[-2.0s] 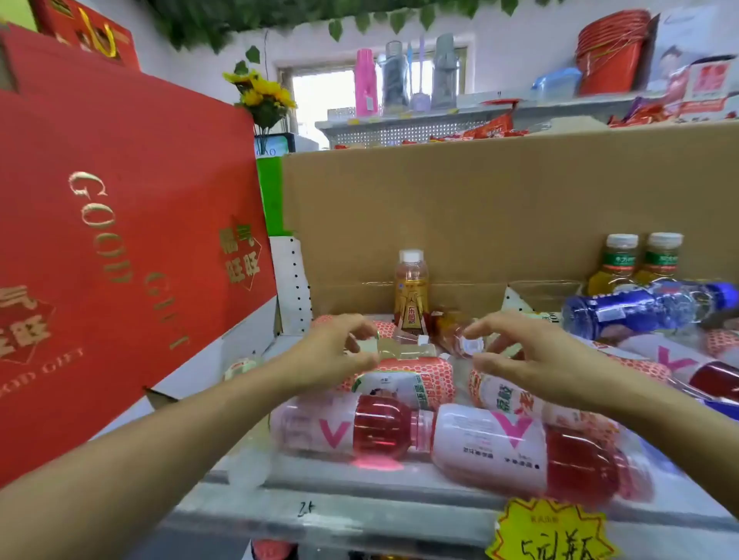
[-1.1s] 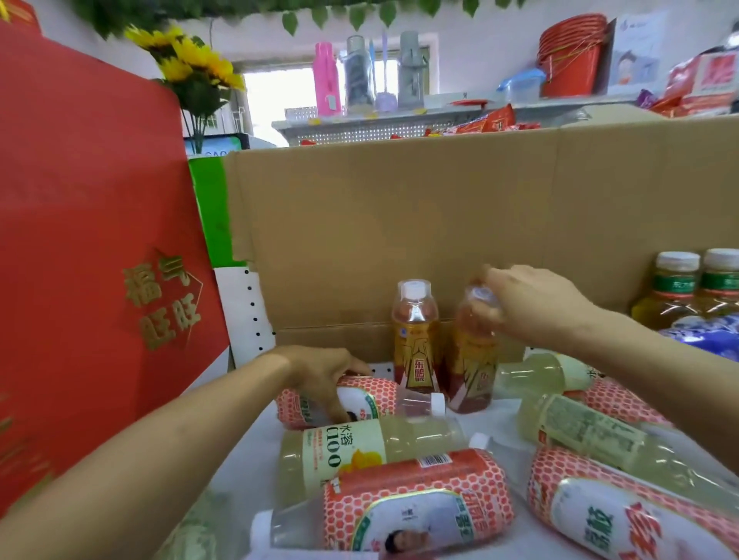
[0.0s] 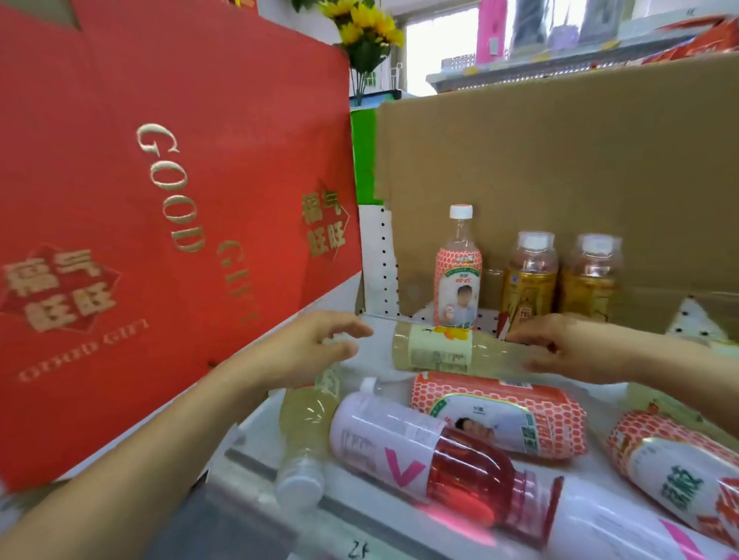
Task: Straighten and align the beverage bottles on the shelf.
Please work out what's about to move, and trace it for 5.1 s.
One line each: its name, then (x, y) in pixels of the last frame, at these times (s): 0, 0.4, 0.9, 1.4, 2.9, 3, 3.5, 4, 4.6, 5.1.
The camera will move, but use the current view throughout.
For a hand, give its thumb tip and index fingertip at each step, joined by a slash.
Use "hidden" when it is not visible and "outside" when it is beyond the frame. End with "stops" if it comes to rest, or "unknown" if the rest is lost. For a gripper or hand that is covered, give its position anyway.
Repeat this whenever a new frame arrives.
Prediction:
pale yellow C100 bottle: (462, 351) (466, 351) (505, 313) (495, 312) (493, 280) stops
pale yellow C100 bottle: (306, 427) (305, 418) (310, 400) (376, 304) (415, 271) stops
red-patterned lychee soda bottle: (491, 413) (491, 413) (491, 413) (491, 413) (512, 337) (511, 334) (519, 326) stops
pink V vitamin water bottle: (433, 462) (433, 462) (433, 462) (433, 462) (427, 415) (418, 369) (402, 334) (420, 335) stops
pink V vitamin water bottle: (635, 529) (635, 529) (635, 529) (635, 529) (635, 529) (635, 529) (635, 529) outside (462, 405) (380, 376)
red-patterned lychee soda bottle: (681, 473) (681, 473) (681, 473) (681, 473) (681, 473) (681, 473) (681, 473) (736, 494) (702, 509) (548, 408)
left hand: (357, 342)/(375, 332) (278, 402)/(341, 385) (303, 437)/(344, 368) (393, 311)/(385, 283) (394, 451)/(429, 385) (401, 422)/(419, 353) (436, 363)/(402, 321) outside (516, 433)/(482, 392) (426, 410)/(389, 358)
right hand: (520, 362)/(504, 348) (523, 379)/(503, 353) (514, 269)/(516, 253) (487, 254)/(486, 234) (498, 369)/(506, 330) (517, 362)/(523, 329) (631, 444)/(609, 412) outside/(733, 461) (673, 541)/(687, 451) (507, 471)/(546, 384)

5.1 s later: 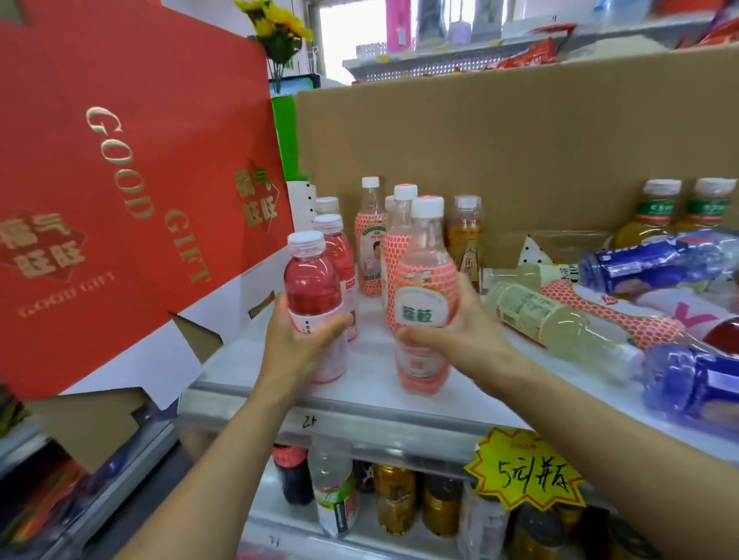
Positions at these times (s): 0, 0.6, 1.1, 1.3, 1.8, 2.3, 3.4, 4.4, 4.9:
red-patterned lychee soda bottle: (424, 300) (386, 297) stops
pale yellow C100 bottle: (554, 324) (538, 311) (577, 296) (550, 267) (501, 265) (481, 230) stops
red-patterned lychee soda bottle: (618, 314) (618, 314) (618, 314) (618, 314) (631, 319) (612, 260) (476, 278) (466, 276) (468, 276)
blue Mizone bottle: (658, 263) (658, 263) (658, 263) (658, 263) (658, 263) (658, 263) (560, 301) (604, 261) (604, 261)
pale yellow C100 bottle: (531, 277) (531, 277) (531, 277) (531, 277) (531, 277) (531, 277) (531, 277) (529, 282) (560, 258)
left hand: (350, 321)/(320, 289) (485, 355)/(480, 310) (568, 334)/(556, 271) (587, 289)/(534, 259) (511, 265)/(480, 231) (620, 297)/(573, 247) (496, 281)/(453, 254) (489, 293)/(445, 264) (495, 292)/(448, 264)
right hand: (400, 340)/(422, 286) (541, 332)/(547, 301) (603, 303)/(612, 286) (629, 261)/(622, 244) (647, 363)/(617, 304) (653, 196)/(648, 231) (640, 301)/(610, 278) (545, 302)/(537, 272) (541, 270)/(555, 241)

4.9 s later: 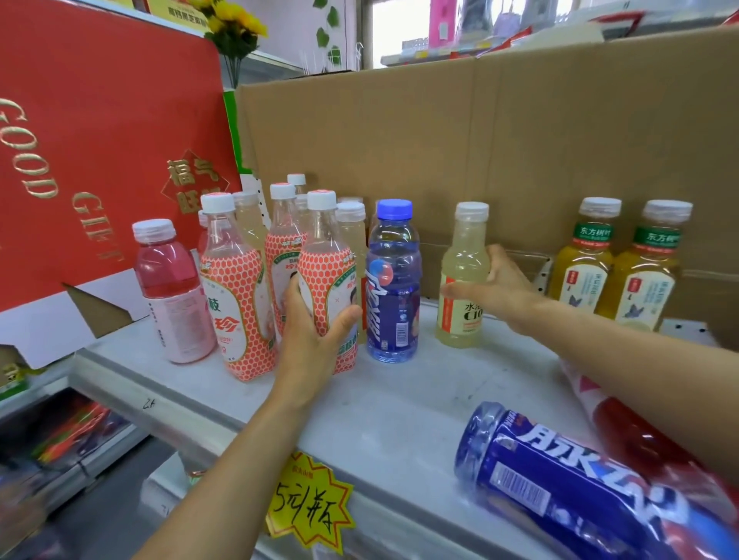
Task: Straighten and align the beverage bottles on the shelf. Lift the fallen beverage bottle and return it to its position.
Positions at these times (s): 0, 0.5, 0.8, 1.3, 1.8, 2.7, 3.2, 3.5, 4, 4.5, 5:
pale yellow C100 bottle: (464, 277) (483, 229) stops
blue Mizone bottle: (583, 485) (583, 485) (668, 542) (483, 343) (422, 312) stops
pink V vitamin water bottle: (635, 427) (635, 427) (635, 427) (618, 409) (548, 333) (508, 320) stops
pink V vitamin water bottle: outside outside outside outside outside outside outside (735, 373) (606, 319) (626, 316) (713, 304)
left hand: (355, 305)/(315, 270) (488, 395)/(425, 283) outside/(646, 449) (508, 415)/(466, 327) (448, 346)/(405, 293) (694, 522)/(735, 440) (728, 498)/outside (731, 435)/outside (652, 342)/(584, 290) (664, 362)/(588, 285) outside
right hand: (440, 288)/(470, 258) (526, 337)/(521, 307) (689, 424)/(675, 413) (609, 490)/(646, 408) (562, 278)/(570, 248) outside outside outside outside outside outside

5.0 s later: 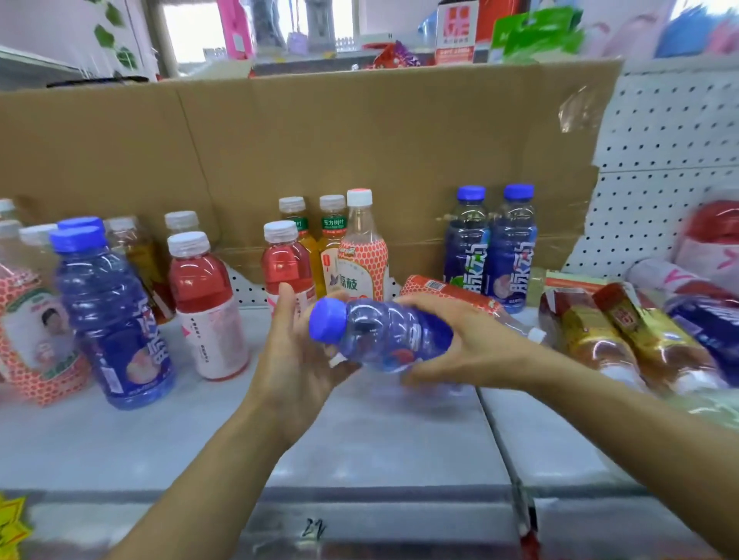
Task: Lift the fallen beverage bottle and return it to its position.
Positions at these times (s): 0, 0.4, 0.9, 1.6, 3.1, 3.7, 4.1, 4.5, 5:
blue Mizone bottle: (387, 335) (346, 302) (339, 304) stops
red-patterned lychee soda bottle: (462, 303) (448, 307) (453, 290) (407, 284) stops
amber energy drink bottle: (589, 335) (589, 335) (589, 335) (589, 335) (531, 286) (589, 280) (695, 265) stops
amber energy drink bottle: (658, 337) (658, 337) (658, 337) (658, 337) (586, 286) (546, 270) stops
pale yellow C100 bottle: (701, 437) (701, 437) (701, 437) (701, 437) (701, 437) (702, 437) (638, 355) (631, 321) (536, 319)
blue Mizone bottle: hidden hidden hidden hidden outside outside outside outside (707, 372)
left hand: (291, 280)/(350, 293) (379, 289)/(346, 250) (371, 275)/(331, 241) (373, 288)/(319, 227) (520, 248)/(489, 209) (570, 311)/(533, 255) (600, 278)/(579, 294) (712, 268)/(689, 250) (582, 266)/(551, 236)
right hand: (401, 377)/(385, 310) (445, 348)/(438, 279) (478, 271)/(495, 253) (448, 234)/(443, 227) (589, 277)/(578, 261) outside/(674, 403) (705, 386)/(656, 335) outside/(735, 310) outside/(651, 347)

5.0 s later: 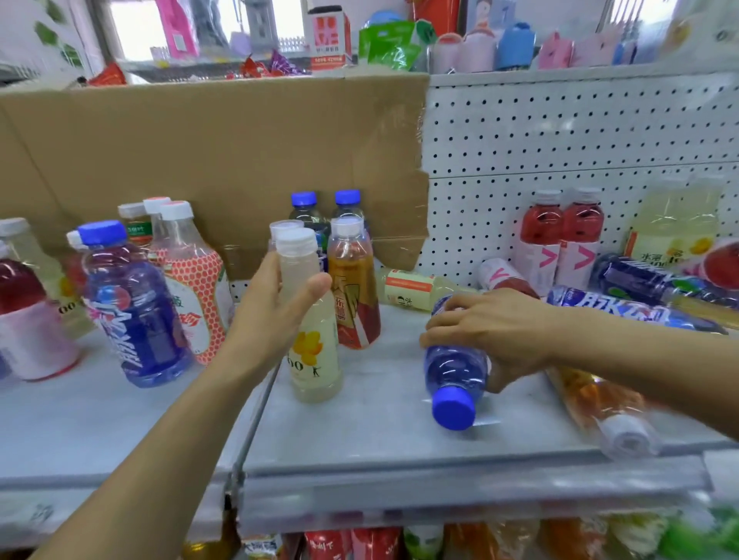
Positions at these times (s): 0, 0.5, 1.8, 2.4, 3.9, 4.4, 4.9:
pale yellow C100 bottle: (308, 318) (284, 311) stops
blue Mizone bottle: (456, 364) (348, 306) (324, 307) stops
pale yellow C100 bottle: (418, 291) (418, 291) (442, 245) (442, 255) (450, 229) stops
pink V vitamin water bottle: (506, 281) (506, 281) (512, 299) (487, 255) (473, 239) stops
amber energy drink bottle: (600, 402) (600, 402) (600, 402) (600, 402) (479, 303) (470, 300) (470, 300)
amber energy drink bottle: (668, 360) (668, 360) (668, 360) (668, 360) (690, 378) (672, 326) (540, 298)
blue Mizone bottle: (629, 312) (629, 312) (629, 312) (629, 312) (629, 312) (629, 312) (630, 329)
left hand: (324, 270)/(306, 242) (293, 268)/(270, 235) (462, 240)/(447, 226) (454, 221)/(428, 214) (499, 289)/(463, 265) (725, 382)/(671, 301) (587, 301)/(533, 267)
right hand: (476, 386)/(415, 341) (325, 306)/(333, 279) (527, 295)/(477, 286) (481, 255)/(474, 234) outside outside/(738, 297) (697, 357)/(683, 306)

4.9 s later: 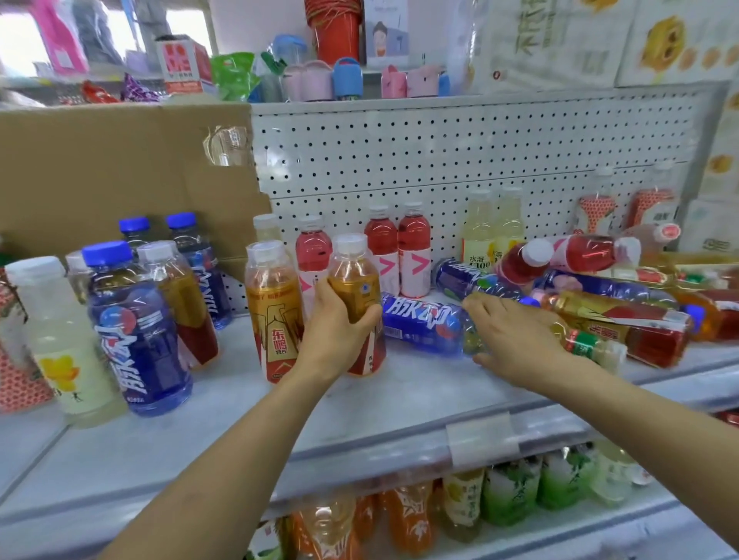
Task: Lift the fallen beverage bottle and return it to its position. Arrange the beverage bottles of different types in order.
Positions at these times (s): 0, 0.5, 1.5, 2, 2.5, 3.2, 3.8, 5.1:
amber energy drink bottle: (356, 305) (336, 254) (345, 291) stops
blue Mizone bottle: (433, 324) (411, 281) (382, 266) stops
pink V vitamin water bottle: (522, 263) (524, 262) (528, 261) (508, 248) (519, 245) stops
yellow tea bottle with green neck label: (572, 338) (572, 338) (572, 338) (552, 344) (514, 335) (494, 294) (463, 271) (491, 238)
dark blue lime Mizone bottle: (476, 283) (476, 283) (476, 283) (476, 283) (480, 283) (454, 246) (473, 227) (473, 227)
amber energy drink bottle: (618, 323) (618, 323) (618, 323) (618, 323) (618, 323) (618, 323) (619, 329) (543, 280)
pink V vitamin water bottle: (591, 253) (591, 253) (591, 253) (591, 253) (591, 253) (591, 253) (591, 253) (591, 280)
left hand: (378, 304)/(340, 277) (364, 295)/(335, 232) (503, 287)/(495, 241) (510, 304)/(500, 295) (462, 292)/(456, 317) (497, 316)/(461, 297) (480, 283)/(439, 273) (552, 268)/(502, 238)
right hand: (473, 344)/(463, 301) (423, 267)/(431, 244) (538, 277)/(511, 247) (513, 216)/(503, 195) (514, 320)/(476, 306) (453, 203)/(437, 187) (575, 329)/(579, 300) (577, 301)/(547, 281)

